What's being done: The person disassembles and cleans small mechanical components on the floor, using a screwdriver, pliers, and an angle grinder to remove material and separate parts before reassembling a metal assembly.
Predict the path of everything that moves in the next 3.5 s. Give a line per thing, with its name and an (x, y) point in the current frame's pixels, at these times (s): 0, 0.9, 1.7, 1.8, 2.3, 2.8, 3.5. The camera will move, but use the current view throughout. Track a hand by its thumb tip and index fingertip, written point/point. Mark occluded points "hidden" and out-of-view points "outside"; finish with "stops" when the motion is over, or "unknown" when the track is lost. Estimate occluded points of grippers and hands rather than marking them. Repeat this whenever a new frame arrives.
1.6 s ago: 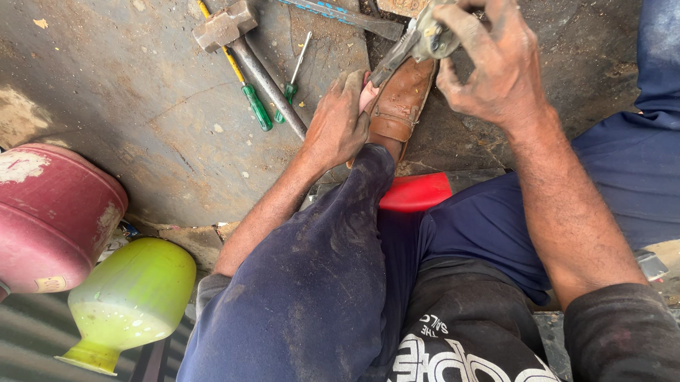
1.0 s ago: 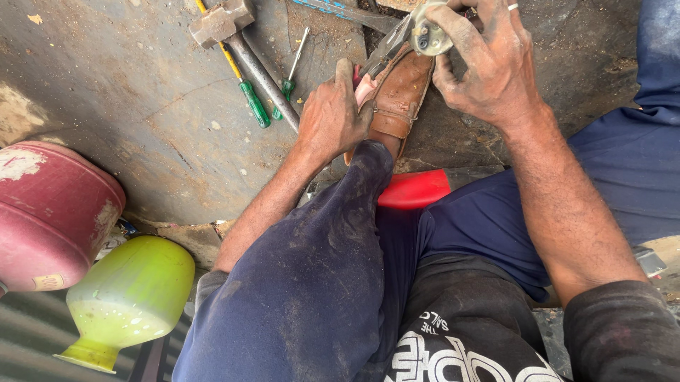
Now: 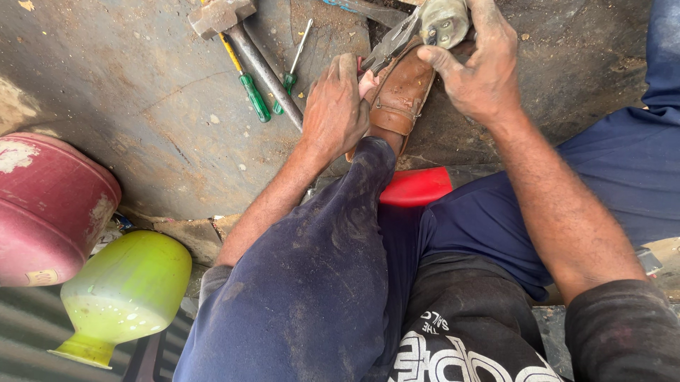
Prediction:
pliers with red and pink handles: (375, 63) (379, 63) (373, 57) (379, 60) (388, 60) (340, 17) hidden
round metal component with flange: (443, 23) (443, 32) (434, 27) (438, 27) (451, 21) outside hidden
left hand: (360, 97)/(354, 63) (376, 88)/(360, 65) (373, 75)/(358, 59) (380, 83)/(364, 66) (390, 90)/(374, 66) (369, 50)/(358, 22) outside
right hand: (417, 59)/(451, 2) (418, 73)/(443, 12) (394, 91)/(409, 49) (393, 86)/(390, 55) (385, 75)/(388, 41) (404, 59)/outside outside

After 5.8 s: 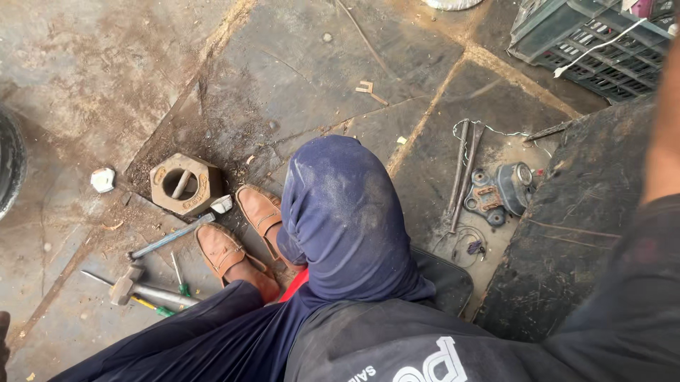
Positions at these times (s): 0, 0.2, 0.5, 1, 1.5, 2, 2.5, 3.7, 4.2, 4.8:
pliers with red and pink handles: hidden hidden hidden (109, 182) (267, 189) (293, 196) (262, 209) (253, 215) (249, 218) (208, 201)
round metal component with flange: hidden hidden hidden (84, 121) (241, 156) (281, 162) (255, 176) (248, 181) (245, 184) (211, 161)
angle grinder: hidden hidden hidden (315, 93) (290, 136) (320, 149) (324, 136) (300, 171) (329, 152) (365, 140)
left hand: (32, 284)/(32, 306) (32, 279)/(34, 305) (37, 260)/(44, 286) (167, 194)/(155, 200) (300, 182)/(296, 183) (327, 198)/(312, 201) (286, 216)/(273, 223) (269, 227)/(256, 233) (271, 220)/(256, 228) (234, 212)/(229, 219)

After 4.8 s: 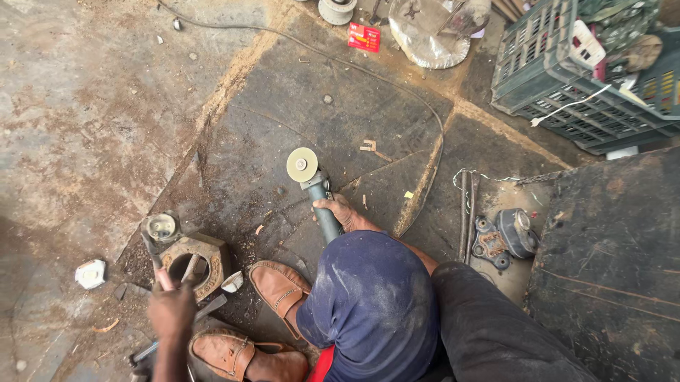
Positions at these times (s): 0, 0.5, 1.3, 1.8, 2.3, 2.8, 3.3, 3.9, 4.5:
pliers with red and pink handles: (160, 270) (181, 282) (185, 280) (183, 276) (185, 285) (193, 285) (199, 284) (204, 284) (207, 283)
round metal component with flange: (161, 227) (180, 243) (184, 244) (184, 240) (185, 248) (196, 249) (200, 248) stops
angle grinder: (317, 189) (314, 189) (313, 190) (318, 184) (319, 189) (331, 192) (334, 192) (334, 200) (335, 193)
left hand: (191, 277)/(185, 286) (207, 286)/(202, 301) (204, 292)/(204, 306) (201, 279)/(189, 295) (201, 283)/(192, 298) (211, 289)/(201, 307) (218, 292)/(203, 307) (219, 299)/(209, 308) (226, 296)/(214, 307)
right hand: (316, 204)/(315, 207) (313, 204)/(314, 200) (314, 202)/(318, 192) (323, 195)/(329, 190) (325, 196)/(331, 192) (338, 201)/(342, 193) (340, 201)/(346, 193) (336, 206)/(341, 197) (342, 203)/(348, 196)

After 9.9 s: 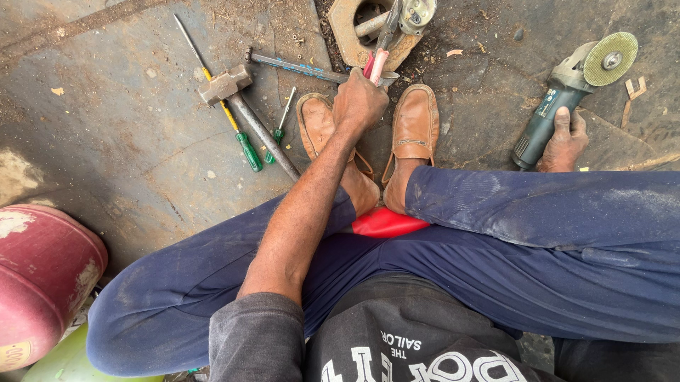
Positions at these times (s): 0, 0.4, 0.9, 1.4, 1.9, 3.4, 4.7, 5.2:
pliers with red and pink handles: (379, 52) (380, 53) (380, 53) (380, 52) (378, 52) (373, 54) (368, 66) (359, 50)
round metal component with flange: (418, 13) (417, 14) (417, 16) (417, 18) (415, 19) hidden (402, 45) (395, 6)
angle grinder: (564, 94) (565, 94) (564, 94) (564, 94) (564, 94) (561, 95) (574, 78) (574, 78)
right hand: (564, 110)/(565, 108) (563, 109)/(564, 108) (564, 109)/(564, 107) (562, 110)/(564, 109) (562, 110)/(563, 108) (559, 112)/(566, 119) (428, 70)/(432, 69) (517, 155)/(522, 149)

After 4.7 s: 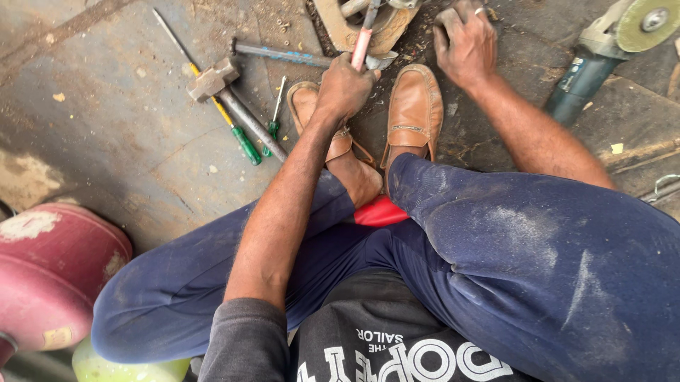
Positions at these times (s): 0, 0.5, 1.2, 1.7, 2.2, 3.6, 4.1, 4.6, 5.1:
pliers with red and pink handles: (365, 32) (351, 15) (353, 13) (306, 22) (248, 34) (246, 64) (253, 60) (273, 53) (335, 31)
round metal component with flange: (404, 2) outside outside hidden hidden outside outside outside outside
left hand: (378, 71)/(358, 68) (372, 57)/(356, 63) (375, 53)/(361, 43) (284, 25)/(271, 45) (285, 74)/(263, 72) (277, 87)/(267, 98) (284, 83)/(276, 94) (299, 74)/(287, 87) (354, 55)/(338, 68)
right hand: (438, 28)/(443, 27) (543, 126)/(549, 120) outside (452, 131)/(447, 107) (402, 145)/(392, 116) unknown

